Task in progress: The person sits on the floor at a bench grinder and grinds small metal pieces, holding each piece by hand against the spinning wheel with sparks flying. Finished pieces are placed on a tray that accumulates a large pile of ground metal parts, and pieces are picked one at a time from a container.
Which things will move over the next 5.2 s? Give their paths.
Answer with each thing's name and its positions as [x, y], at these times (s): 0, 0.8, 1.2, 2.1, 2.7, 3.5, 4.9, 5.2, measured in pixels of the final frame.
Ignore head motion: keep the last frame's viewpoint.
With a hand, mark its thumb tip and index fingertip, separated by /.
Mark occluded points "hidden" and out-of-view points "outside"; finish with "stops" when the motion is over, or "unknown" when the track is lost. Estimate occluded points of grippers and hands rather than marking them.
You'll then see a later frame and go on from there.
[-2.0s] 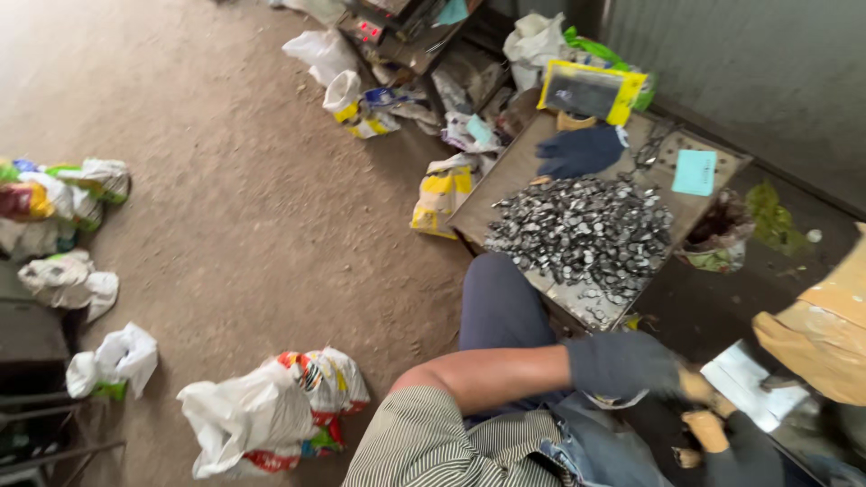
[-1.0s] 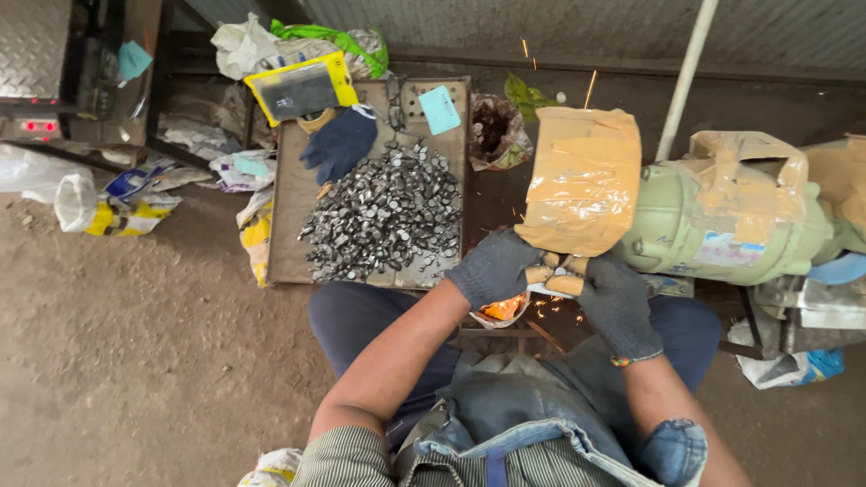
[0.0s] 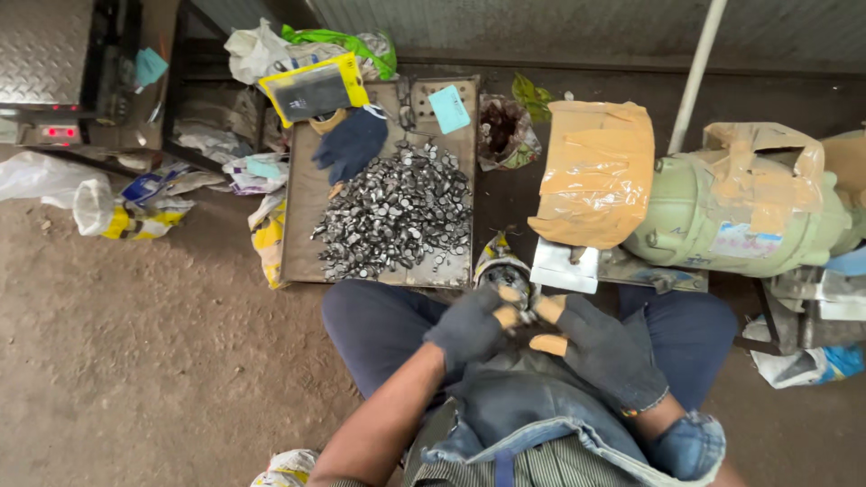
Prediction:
small metal piece: [528, 314] [577, 268] [573, 266] hidden hidden hidden hidden hidden
small metal piece: hidden hidden hidden [554, 321] [572, 266] hidden hidden hidden
small metal piece: hidden hidden hidden hidden hidden hidden [572, 264] [572, 298]
left hand: [521, 313]/[522, 302] [561, 273]/[561, 257] [558, 275]/[557, 264] [545, 318]/[553, 302] [558, 269]/[552, 259] [471, 266]/[480, 242] [557, 269]/[554, 257] [547, 314]/[552, 292]
right hand: [541, 345]/[542, 305] [567, 286]/[585, 269] [565, 284]/[584, 265] [552, 342]/[552, 315] [566, 281]/[582, 263] [553, 332]/[553, 316] [564, 282]/[576, 257] [565, 318]/[583, 297]

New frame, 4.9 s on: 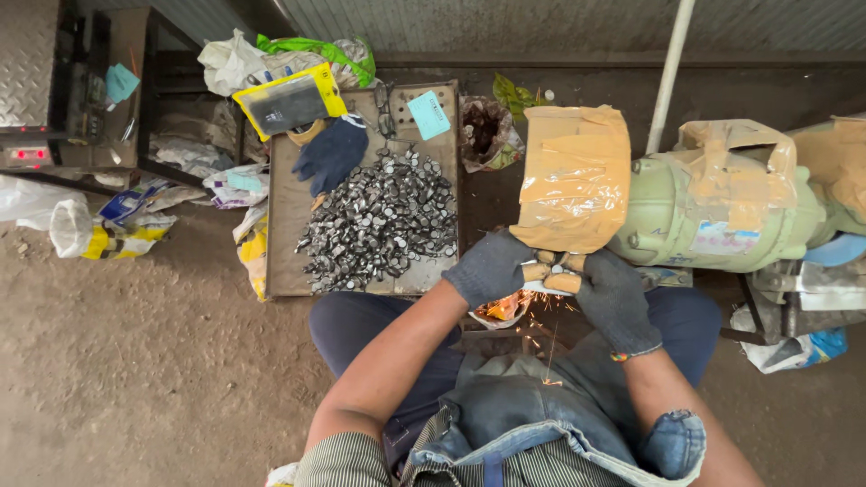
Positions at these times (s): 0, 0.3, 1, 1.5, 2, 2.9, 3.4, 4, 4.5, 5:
small metal piece: [558, 265] [560, 299] hidden hidden hidden hidden hidden hidden hidden hidden
small metal piece: hidden hidden hidden hidden hidden hidden [558, 298] [558, 269] [528, 320] hidden
left hand: [543, 271]/[540, 258] [535, 317]/[539, 294] [456, 266]/[461, 245] [541, 297]/[547, 269] [541, 271]/[541, 254] [445, 252]/[451, 235] [537, 313]/[548, 291] [545, 273]/[543, 260] [510, 322]/[515, 308] [452, 260]/[441, 236]
right hand: [551, 283]/[562, 258] [553, 320]/[571, 297] [533, 343]/[542, 321] [565, 295]/[573, 275] [553, 281]/[563, 261] [537, 342]/[547, 322] [552, 312]/[560, 286] [552, 281]/[562, 261] [539, 336]/[546, 317] [533, 347]/[545, 329]

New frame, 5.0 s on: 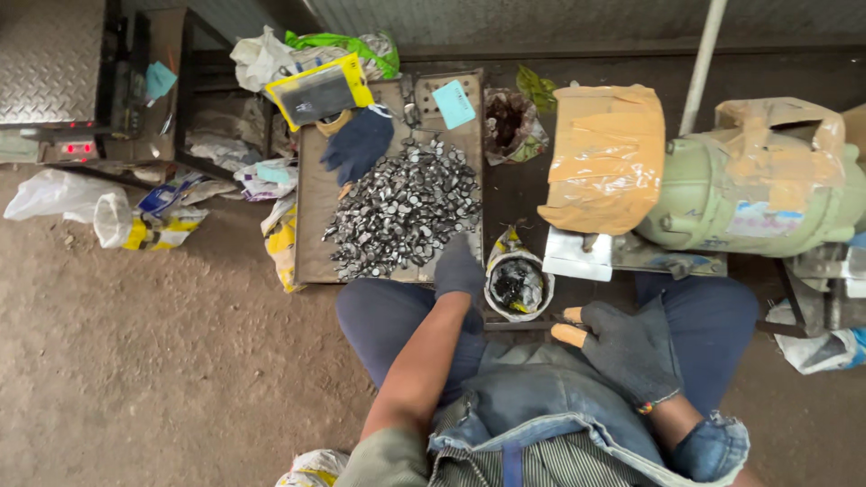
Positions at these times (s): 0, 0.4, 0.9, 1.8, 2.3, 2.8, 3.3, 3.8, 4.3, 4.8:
small metal piece: hidden [572, 281] [582, 256] hidden hidden hidden hidden hidden hidden hidden
small metal piece: hidden hidden hidden hidden [582, 266] [583, 258] [547, 311] hidden hidden hidden
small metal piece: hidden hidden hidden hidden hidden hidden hidden [513, 281] [588, 255] [578, 256]
left hand: [476, 248]/[465, 224] [553, 282]/[551, 267] [567, 262]/[565, 243] [469, 249]/[475, 229] [565, 287]/[570, 257] [568, 263]/[570, 244] [531, 307]/[543, 287] [515, 276]/[519, 261] [575, 256]/[570, 238] [560, 261]/[561, 250]
right hand: [558, 335]/[571, 317] [575, 302]/[584, 275] [581, 269]/[589, 248] [557, 328]/[567, 309] [583, 282]/[596, 263] [581, 269]/[594, 254] [569, 323]/[573, 306] [565, 327]/[570, 301] [582, 271]/[603, 258] [575, 266]/[591, 243]

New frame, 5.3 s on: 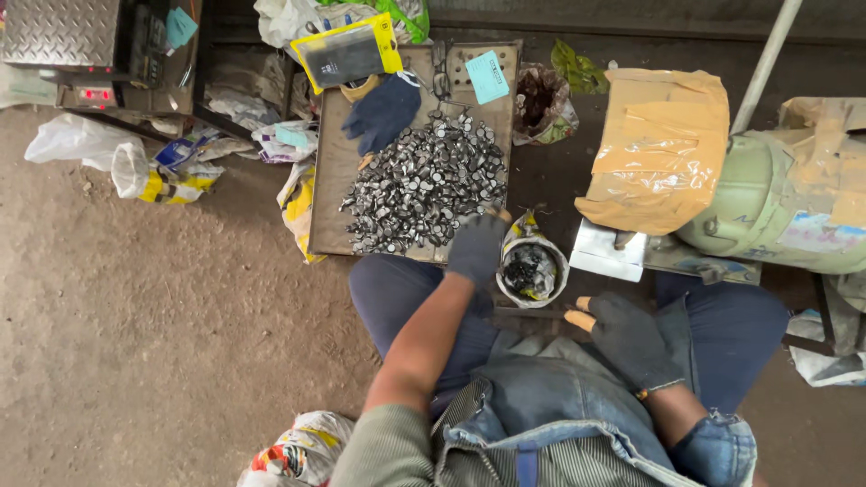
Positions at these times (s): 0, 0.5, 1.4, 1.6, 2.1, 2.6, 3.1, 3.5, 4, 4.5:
small metal piece: hidden [566, 298] [606, 292] [614, 258] [612, 254] hidden hidden hidden hidden hidden
small metal piece: hidden hidden hidden hidden hidden hidden hidden [591, 304] [616, 252] [607, 252]
left hand: [497, 239]/[510, 212] [558, 288]/[565, 275] [592, 285]/[598, 244] [599, 267]/[600, 237] [588, 254]/[587, 242] [573, 301]/[583, 283] [484, 218]/[498, 198] [577, 302]/[582, 286] [596, 255]/[585, 231] [592, 255]/[587, 243]
right hand: [576, 327]/[574, 311] [578, 330]/[590, 298] [599, 315]/[609, 283] [610, 280]/[626, 259] [609, 272]/[621, 250] [601, 307]/[615, 288] [582, 324]/[587, 305] [591, 319]/[590, 293] [607, 269]/[626, 256] [607, 260]/[618, 242]

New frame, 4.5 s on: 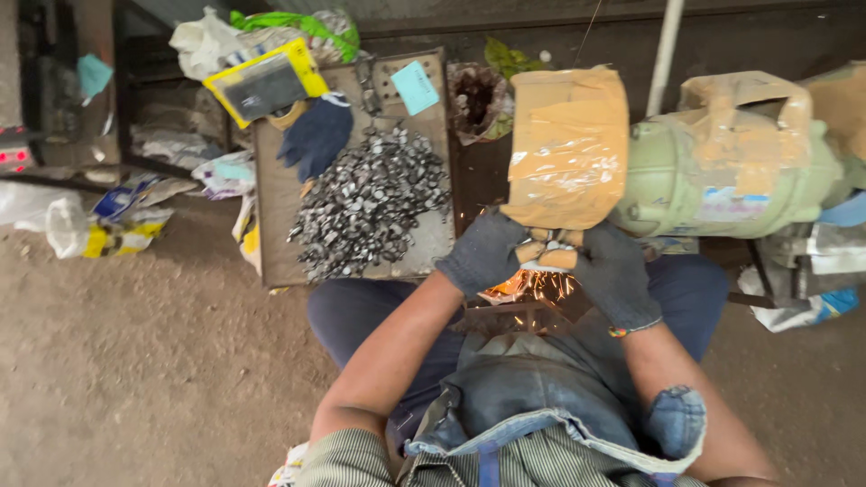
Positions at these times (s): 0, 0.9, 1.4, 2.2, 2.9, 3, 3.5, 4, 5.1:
small metal piece: hidden hidden [531, 300] [552, 238] hidden hidden hidden hidden hidden
left hand: [539, 249]/[533, 237] [426, 239]/[431, 217] [513, 296]/[519, 267] [540, 246]/[541, 233] [426, 246]/[426, 236] [429, 251]/[428, 237] [457, 260]/[445, 248] [464, 215]/[458, 188] [545, 251]/[539, 222]
right hand: [552, 253]/[560, 233] [536, 319]/[543, 298] [536, 328]/[537, 293] [550, 251]/[563, 230] [530, 311]/[538, 291] [526, 314]/[536, 291] [569, 295]/[582, 269] [569, 320]/[579, 298] [561, 263]/[575, 243]

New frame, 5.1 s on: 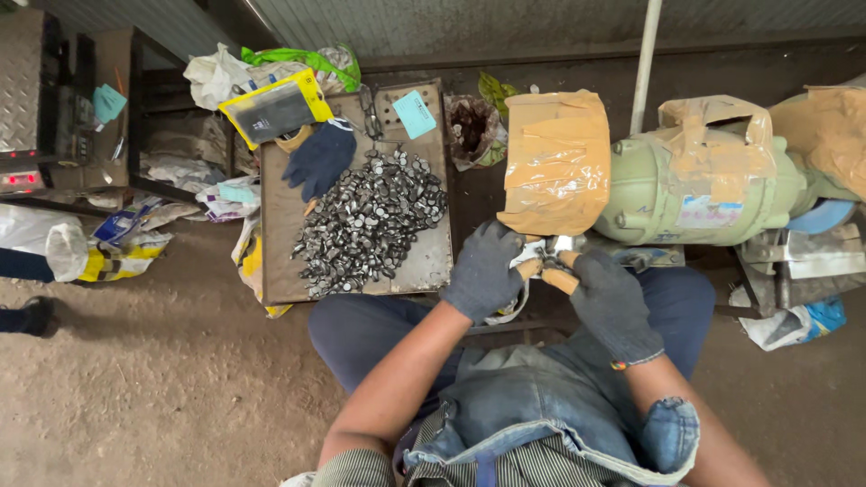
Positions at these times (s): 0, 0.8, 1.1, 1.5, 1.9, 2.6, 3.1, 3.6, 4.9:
handful of small metal pieces: hidden hidden hidden hidden hidden hidden hidden [394, 230] [472, 310]
left hand: [538, 266]/[532, 239] [531, 286]/[528, 270] [475, 289]/[469, 272] [409, 230]/[403, 211] [415, 257]/[418, 232] [418, 205]/[394, 177] [426, 258]/[431, 244] [410, 217]/[401, 208] [447, 283]/[485, 282]
right hand: [553, 277]/[566, 258] [546, 291]/[556, 269] [529, 331]/[536, 311] [529, 331]/[536, 313] [530, 331]/[538, 313] [563, 339]/[569, 322] [539, 339]/[544, 324] [522, 337]/[532, 321] [565, 299]/[552, 286]

